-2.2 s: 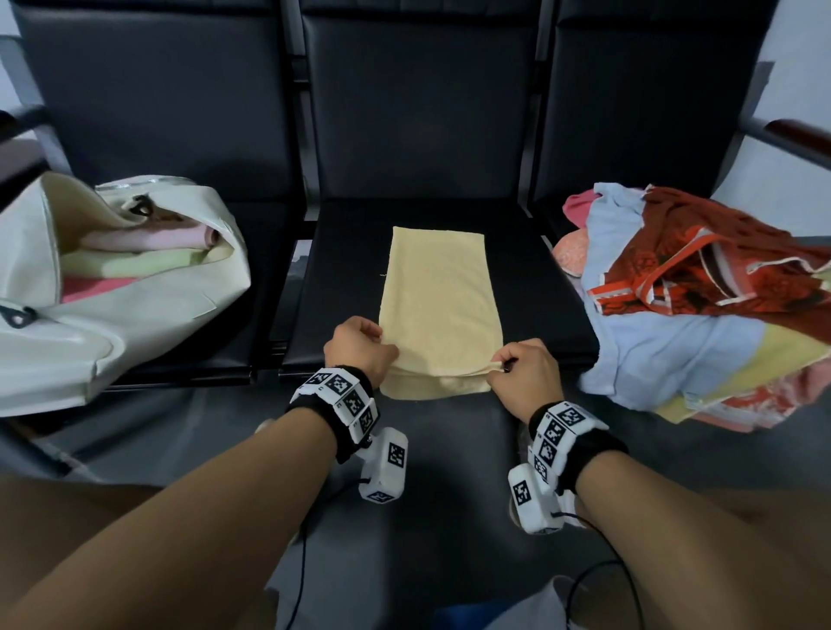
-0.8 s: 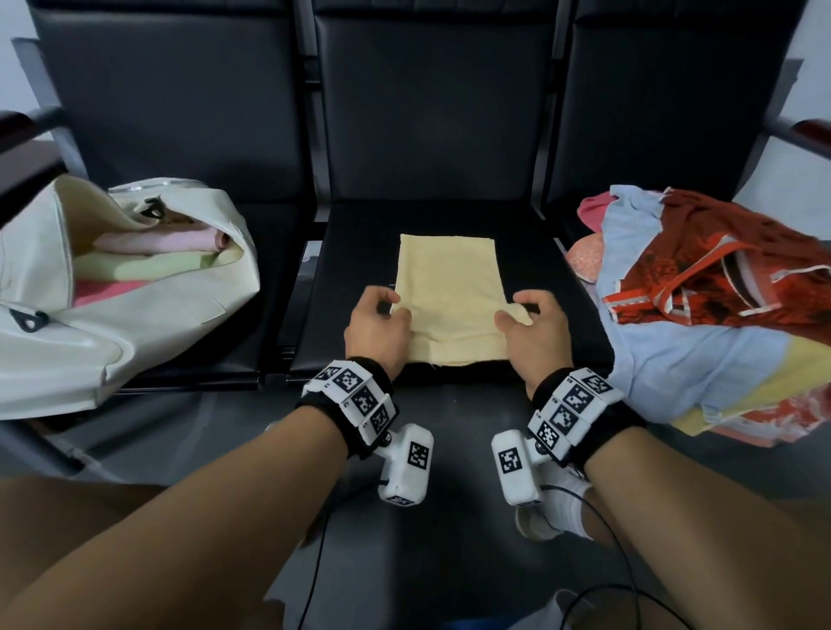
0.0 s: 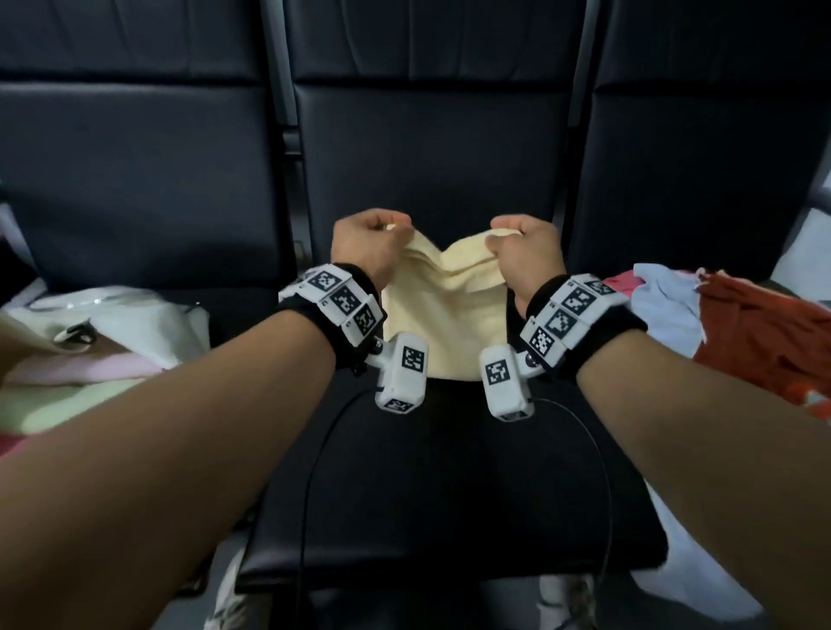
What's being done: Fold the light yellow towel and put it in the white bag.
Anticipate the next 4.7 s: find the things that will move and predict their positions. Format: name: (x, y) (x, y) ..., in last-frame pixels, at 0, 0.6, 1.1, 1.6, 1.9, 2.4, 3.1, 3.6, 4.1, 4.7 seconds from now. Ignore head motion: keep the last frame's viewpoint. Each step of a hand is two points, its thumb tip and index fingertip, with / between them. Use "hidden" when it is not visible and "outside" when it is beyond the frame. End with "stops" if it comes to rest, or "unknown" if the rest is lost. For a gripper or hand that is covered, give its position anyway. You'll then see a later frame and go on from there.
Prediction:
light yellow towel: (447, 307) (450, 291) (428, 399) (430, 406) (431, 416) (432, 417) (430, 424) (432, 424) (430, 442) (430, 435)
left hand: (407, 228)/(414, 227) (397, 272)/(401, 271) (397, 462)/(387, 448) (376, 450)/(383, 455) (380, 449)/(389, 453) (375, 458)/(385, 468) (372, 471)/(377, 488) (361, 515)/(378, 485) (342, 514)/(371, 497) (373, 430)/(368, 439)
right hand: (487, 237)/(486, 219) (488, 280)/(488, 266) (470, 459)/(484, 433) (495, 453)/(488, 446) (498, 453)/(489, 451) (485, 467)/(488, 461) (510, 491)/(491, 484) (501, 521)/(489, 487) (499, 509)/(497, 509) (501, 466)/(483, 462)

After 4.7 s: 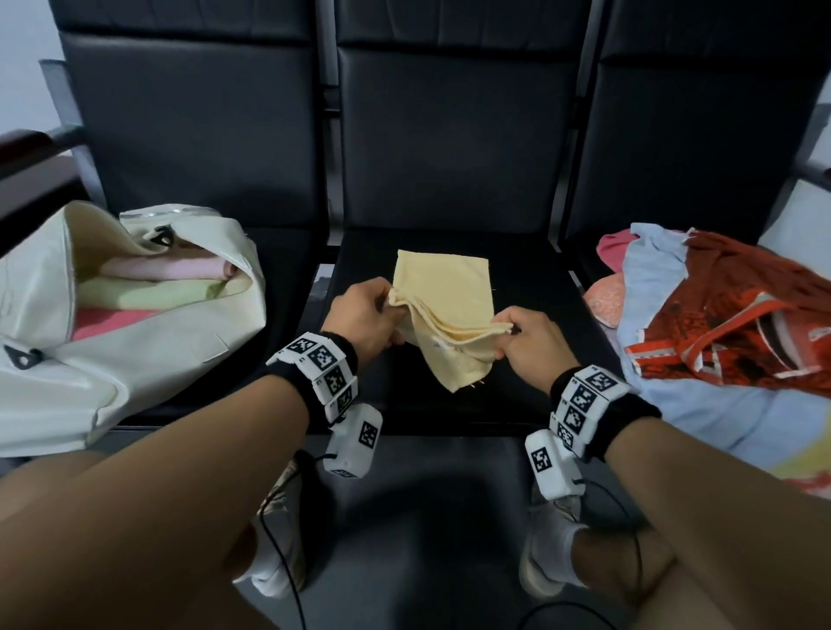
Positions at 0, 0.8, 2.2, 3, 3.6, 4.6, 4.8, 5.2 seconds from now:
light yellow towel: (447, 312) (443, 310) (447, 310) (442, 312) (447, 304) (445, 312) (451, 309) (449, 329)
left hand: (402, 306)/(398, 311) (398, 321)/(398, 321) (401, 262)/(395, 275) (400, 266)/(401, 275) (445, 308)/(439, 295) (422, 314)/(419, 323) (423, 301)/(421, 306) (419, 301)/(412, 311)
right hand: (503, 343)/(489, 338) (457, 384)/(443, 368) (492, 279)/(502, 291) (477, 271)/(481, 284) (452, 305)/(459, 293) (469, 338)/(470, 327) (477, 313)/(482, 314) (477, 306)/(490, 318)

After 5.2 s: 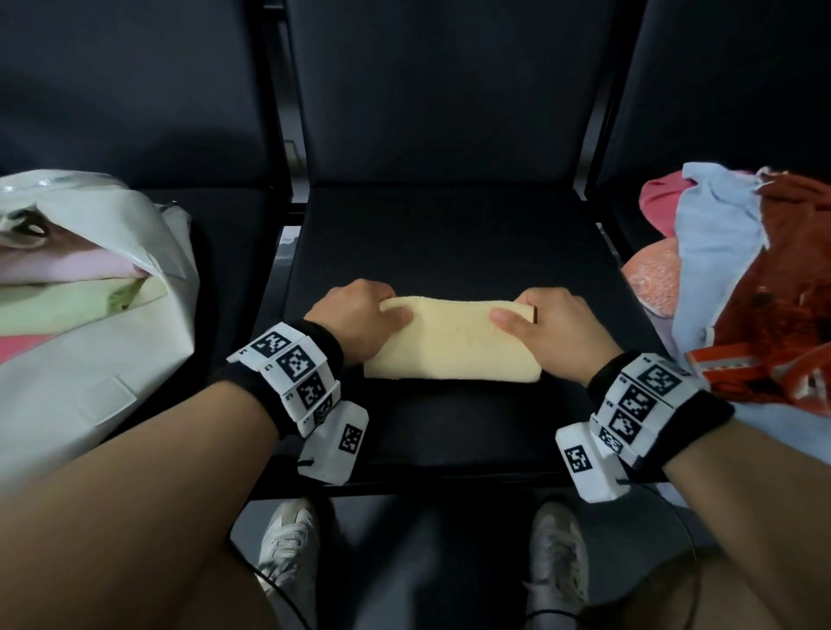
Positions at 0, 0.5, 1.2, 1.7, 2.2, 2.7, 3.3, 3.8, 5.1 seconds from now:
light yellow towel: (452, 340) (446, 340) (448, 342) (445, 341) (442, 327) (323, 374) outside outside (37, 225)
left hand: (409, 303)/(401, 316) (399, 301)/(390, 312) (409, 304)/(406, 278) (432, 375)/(432, 317) (422, 332)/(426, 315) (296, 348)/(312, 314) outside outside (50, 240)/(40, 210)
right hand: (491, 308)/(508, 320) (483, 317)/(500, 315) (480, 314)/(497, 280) (464, 372)/(452, 309) (460, 338)/(453, 323) (336, 369)/(326, 354) outside (21, 271)/(34, 258) (97, 251)/(109, 205)

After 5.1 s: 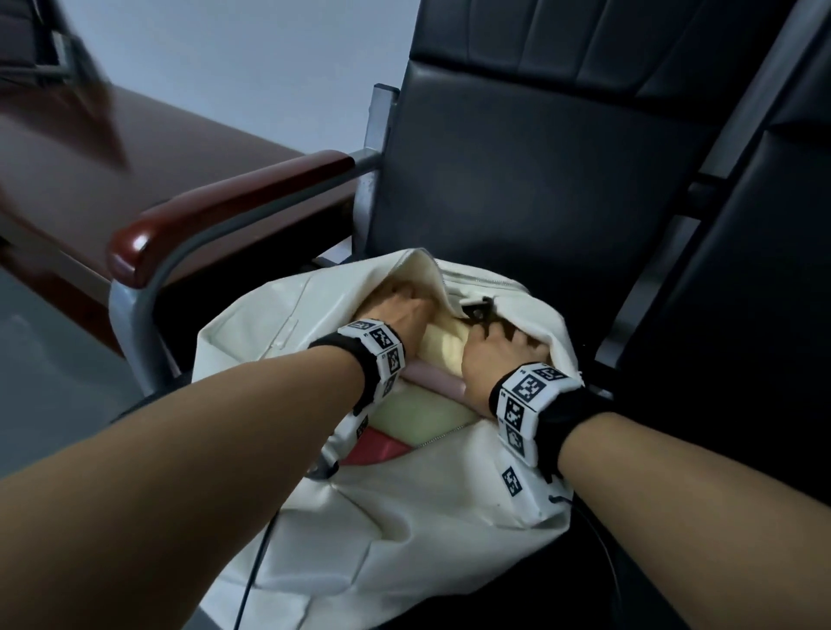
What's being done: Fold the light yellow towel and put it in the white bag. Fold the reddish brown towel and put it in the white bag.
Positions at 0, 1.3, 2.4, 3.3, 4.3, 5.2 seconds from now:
light yellow towel: (444, 343) hidden (456, 328) (462, 347) stops
left hand: (429, 346)/(428, 314) (420, 349)/(422, 342) (427, 361)/(433, 347) outside outside outside
right hand: (465, 376)/(485, 335) (426, 369)/(455, 358) (438, 373)/(447, 367) outside outside outside

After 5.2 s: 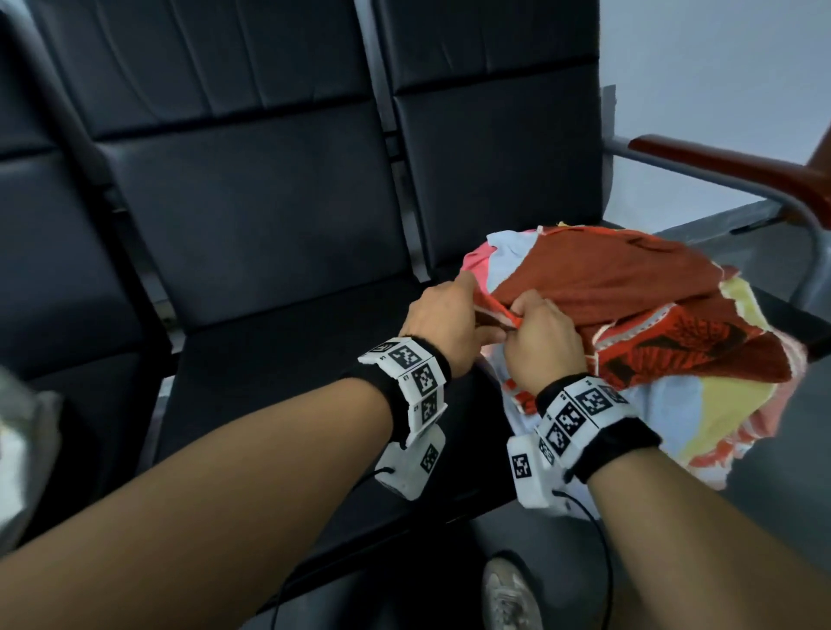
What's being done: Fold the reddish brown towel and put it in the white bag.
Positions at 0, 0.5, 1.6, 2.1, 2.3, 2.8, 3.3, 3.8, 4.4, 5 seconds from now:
reddish brown patterned towel: (623, 305) (410, 340) (240, 363) (304, 332) (289, 331) (278, 333) (261, 338) (273, 343) (263, 346) (260, 351)
left hand: (501, 330)/(475, 304) (305, 334)/(308, 346) (189, 349)/(192, 346) (216, 358)/(211, 353) (216, 344)/(222, 357) (233, 361)/(244, 357) (226, 371)/(232, 327) (226, 373)/(230, 328) (235, 355)/(237, 360) (235, 356)/(240, 362)
right hand: (512, 332)/(511, 315) (323, 329)/(313, 328) (237, 397)/(229, 388) (295, 325)/(295, 321) (269, 329)/(274, 336) (251, 352)/(244, 333) (252, 344)/(236, 339) (249, 366)/(230, 330) (246, 346)/(242, 345) (241, 346)/(234, 343)

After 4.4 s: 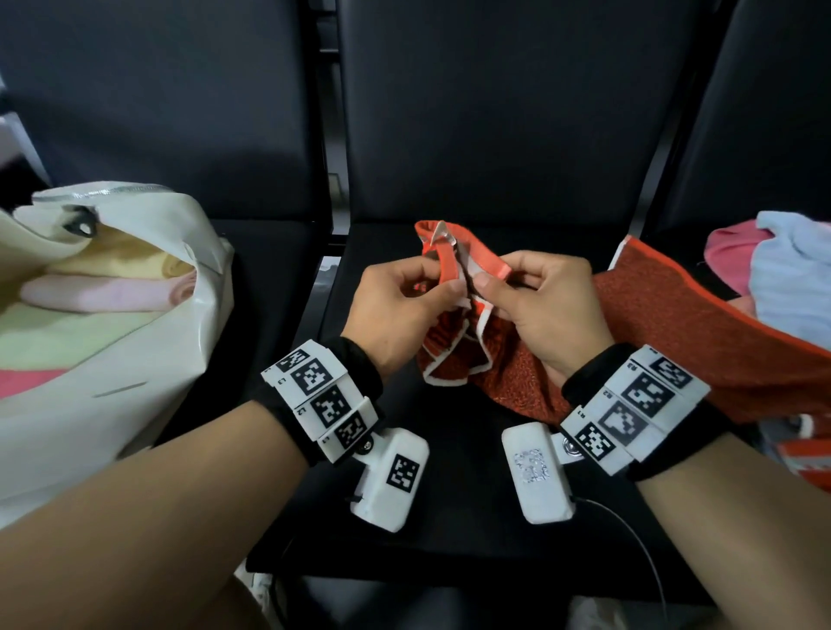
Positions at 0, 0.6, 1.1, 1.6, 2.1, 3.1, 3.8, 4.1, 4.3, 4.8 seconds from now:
left hand: (458, 283)/(463, 291) (461, 285)/(463, 294) (441, 292)/(463, 246) (460, 309)/(486, 258) (474, 274)/(481, 235) (443, 291)/(461, 263) (464, 265)/(463, 285) (459, 273)/(452, 280) (448, 264)/(427, 242) (417, 263)/(421, 263)
right hand: (473, 276)/(472, 274) (470, 274)/(462, 267) (492, 257)/(488, 268) (471, 260)/(486, 286) (476, 290)/(487, 285) (457, 283)/(455, 265) (462, 292)/(464, 271) (459, 285)/(459, 277) (457, 279)/(464, 275) (500, 245)/(489, 250)

